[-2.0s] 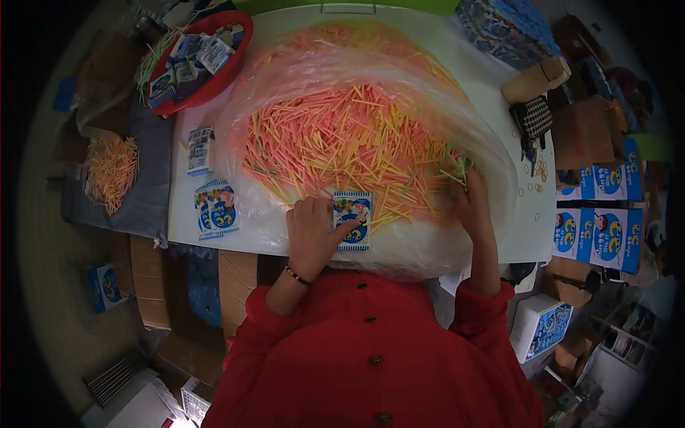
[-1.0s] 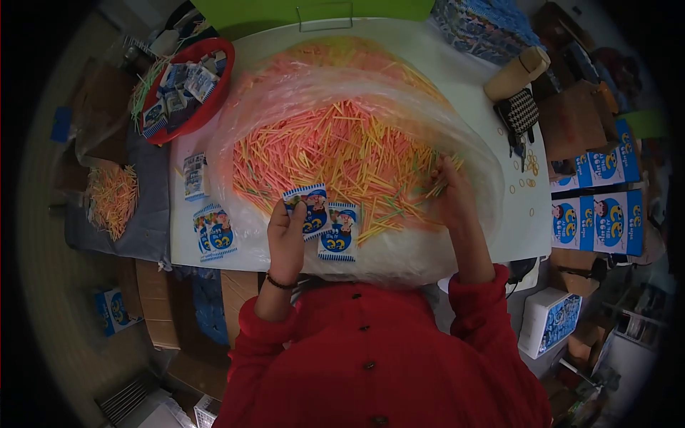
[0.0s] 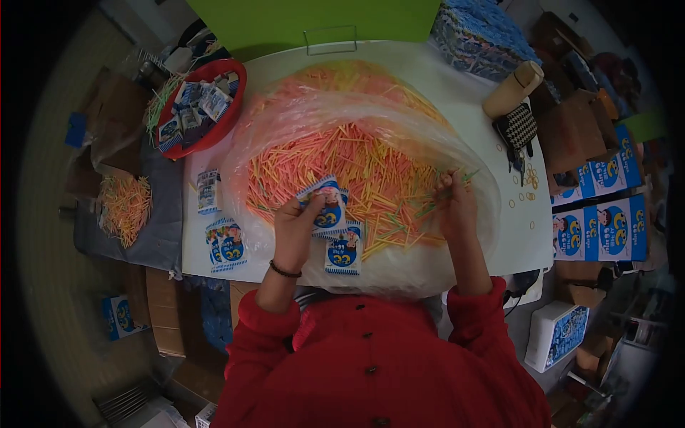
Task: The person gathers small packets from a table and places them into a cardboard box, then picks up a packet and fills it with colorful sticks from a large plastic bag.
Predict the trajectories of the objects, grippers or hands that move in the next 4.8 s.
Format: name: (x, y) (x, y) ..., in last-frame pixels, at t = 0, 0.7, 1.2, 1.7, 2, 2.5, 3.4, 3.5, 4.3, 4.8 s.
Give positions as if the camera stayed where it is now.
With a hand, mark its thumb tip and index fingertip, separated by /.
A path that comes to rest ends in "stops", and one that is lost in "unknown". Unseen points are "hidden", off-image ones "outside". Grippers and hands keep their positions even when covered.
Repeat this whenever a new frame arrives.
blue and white candy packet: (324, 208) (355, 224) (360, 229) (367, 211) (312, 247) (225, 240) (220, 242) stops
bunch of colorful sticks: (454, 183) (428, 193) (382, 209) hidden hidden hidden hidden hidden hidden hidden
bunch of colorful sticks: hidden hidden hidden hidden hidden hidden (411, 208) (429, 199) (421, 196) (441, 189)
left hand: (320, 199)/(325, 193) (351, 221)/(356, 215) (360, 232)/(366, 225) (355, 220)/(361, 198) (311, 256)/(305, 239) (232, 235)/(216, 229) (325, 214)/(309, 208) (320, 211)/(308, 207) (315, 209)/(319, 200) (319, 209)/(328, 200)
right hand: (458, 173)/(449, 175) (429, 186)/(419, 184) (372, 213)/(367, 214) (381, 212)/(382, 197) (372, 226)/(374, 219) (403, 238)/(397, 223) (405, 213)/(403, 210) (426, 196)/(423, 196) (414, 196)/(412, 188) (431, 186)/(425, 179)

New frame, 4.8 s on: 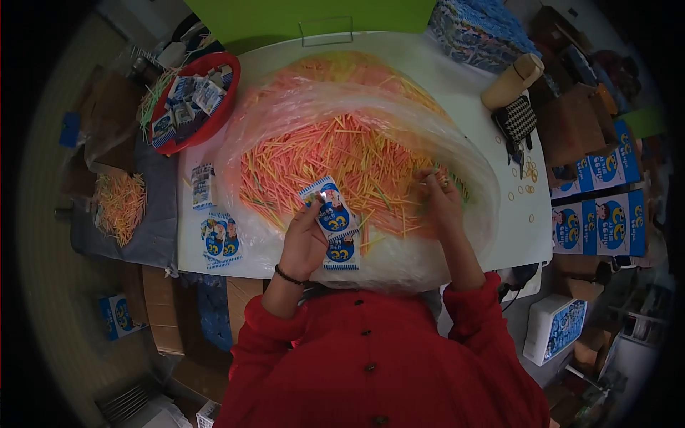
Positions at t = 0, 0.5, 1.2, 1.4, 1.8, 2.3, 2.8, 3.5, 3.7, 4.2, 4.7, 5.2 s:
blue and white candy packet: (330, 209) (355, 226) (350, 199) (344, 197) (343, 216) (351, 217) (330, 232) (224, 239) stops
blue and white candy packet: hidden hidden (370, 182) (384, 186) (386, 188) (387, 184) (387, 184) (387, 184) (387, 184) (393, 193) (363, 188) (332, 201)
bunch of colorful sticks: (440, 181) (420, 183) (379, 194) (397, 189) (415, 182) (360, 207) hidden hidden hidden hidden hidden hidden
left hand: (316, 203)/(324, 193) (349, 222)/(356, 222) (344, 180)/(351, 182) (333, 191)/(346, 191) (339, 213)/(342, 205) (347, 222)/(352, 213) (339, 242)/(333, 213) (273, 228)/(264, 222) (326, 241)/(318, 232) (394, 188)/(378, 175) (358, 186)/(351, 185) (330, 200)/(332, 189)
right hand: (429, 178)/(423, 171) (418, 186)/(412, 188) (369, 200)/(363, 194) (388, 190)/(383, 185) (408, 183)/(398, 184) (356, 215)/(349, 194) (348, 227)/(350, 222) (446, 195)/(455, 185) (437, 199)/(437, 176) (426, 214)/(423, 203) (431, 225)/(432, 219) (438, 224)/(433, 216)

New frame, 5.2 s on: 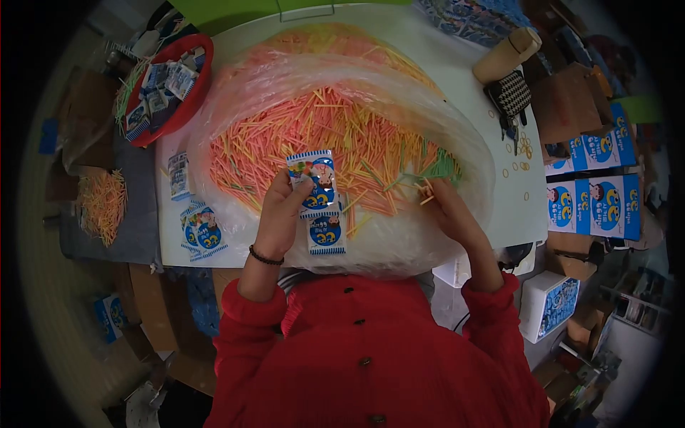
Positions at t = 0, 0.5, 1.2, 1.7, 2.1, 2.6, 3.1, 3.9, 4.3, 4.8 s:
blue and white candy packet: (312, 182) (329, 193) (334, 193) (316, 189) (332, 200) (314, 195) (321, 211) (329, 184) (318, 198) (201, 236)
bunch of colorful sticks: (424, 189) (411, 166) (415, 169) (431, 165) (400, 174) (389, 164) (369, 197) hidden hidden hidden
left hand: (310, 181)/(313, 168) (316, 186)/(329, 181) (320, 188)/(334, 182) (315, 185)/(325, 182) (322, 196)/(334, 193) (301, 192)/(313, 181) (315, 212)/(323, 206) (323, 186)/(334, 170) (325, 208)/(323, 183) (210, 228)/(207, 225)
right hand: (429, 202)/(424, 194) (406, 173)/(406, 162) (404, 168)/(403, 161) (436, 151)/(424, 155) (414, 156)/(402, 161) (381, 160)/(381, 159) (369, 185)/(362, 190) (344, 182)/(340, 146) (338, 197)/(336, 187) (435, 151)/(427, 142)

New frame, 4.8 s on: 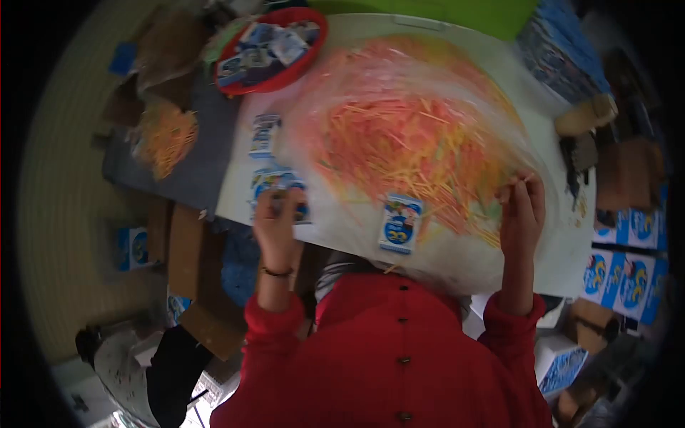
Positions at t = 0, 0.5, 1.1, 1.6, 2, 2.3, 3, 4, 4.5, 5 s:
blue and white candy packet: (400, 224) (400, 224) (396, 220) (377, 180) (378, 172) (405, 198) (414, 212) (401, 217) (276, 190) (279, 195)
bunch of colorful sticks: hidden hidden (522, 212) (513, 196) (505, 192) (506, 187) (461, 193) hidden hidden hidden
left hand: (293, 193)/(291, 189) (401, 239)/(387, 218) (395, 216)/(384, 213) (370, 188)/(370, 164) (368, 167)/(379, 166) (404, 192)/(411, 193) (416, 214)/(423, 202) (411, 230)/(414, 202) (275, 175)/(256, 162) (381, 185)/(362, 182)
right hand: (521, 187)/(517, 177) (514, 231)/(517, 217) (509, 210)/(505, 199) (527, 188)/(519, 181) (498, 189)/(492, 188) (501, 181)/(494, 179) (468, 186)/(453, 188) (421, 219)/(423, 209) (424, 252)/(422, 245) (453, 233)/(453, 228)

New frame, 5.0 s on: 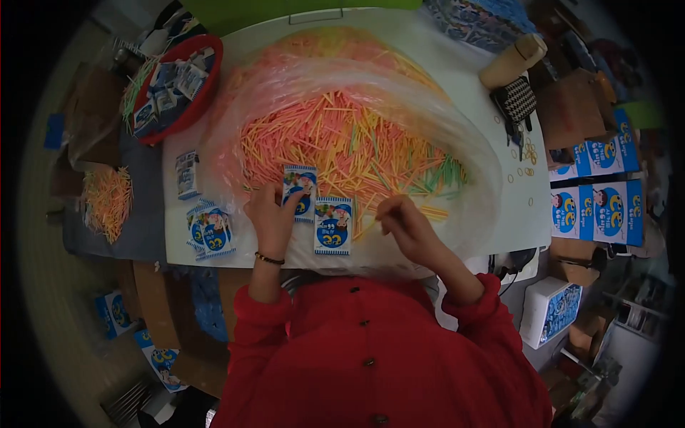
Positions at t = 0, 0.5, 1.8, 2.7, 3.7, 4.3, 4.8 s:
blue and white candy packet: (300, 193) (297, 189) (322, 197) (333, 201) (346, 190) (216, 239) (203, 235)
bunch of colorful sticks: hidden hidden (415, 154) (413, 166) (351, 186) hidden hidden
left hand: (302, 194)/(283, 196) (276, 194)/(273, 179) (316, 195)/(326, 186) (327, 201)/(334, 193) (339, 192)/(347, 175) (223, 237)/(213, 224) (287, 195)/(274, 186)
right hand: (382, 224)/(382, 218) (383, 201)/(384, 188) (409, 159)/(406, 149) (399, 169)/(393, 165) (354, 188)/(350, 153) (403, 187)/(404, 174) (387, 200)/(386, 193)

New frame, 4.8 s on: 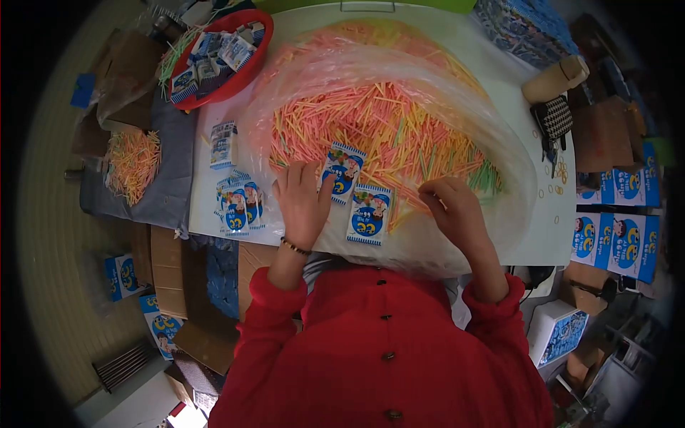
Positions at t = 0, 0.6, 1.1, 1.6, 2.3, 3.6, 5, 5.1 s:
blue and white candy packet: (340, 172) (325, 157) (318, 154) (358, 174) (372, 193) (237, 202) (243, 201) (243, 201)
blue and white candy packet: hidden (335, 161) (328, 159) (318, 156) stops
bunch of colorful sticks: hidden hidden hidden (430, 162) (410, 166) hidden hidden hidden
bunch of colorful sticks: hidden hidden hidden hidden hidden hidden (449, 162) (465, 155)
left hand: (329, 177)/(317, 165) (303, 170)/(303, 150) (310, 171)/(308, 141) (344, 172)/(356, 167) (380, 199)/(385, 194) (246, 208)/(236, 197) (351, 201)/(350, 191) (346, 194)/(348, 180)
right hand: (428, 195)/(429, 189) (471, 116)/(465, 101) (451, 123)/(443, 109) (429, 160)/(423, 161) (408, 166)/(395, 165) (491, 160)/(483, 151) (440, 166)/(440, 159) (452, 155)/(451, 149)

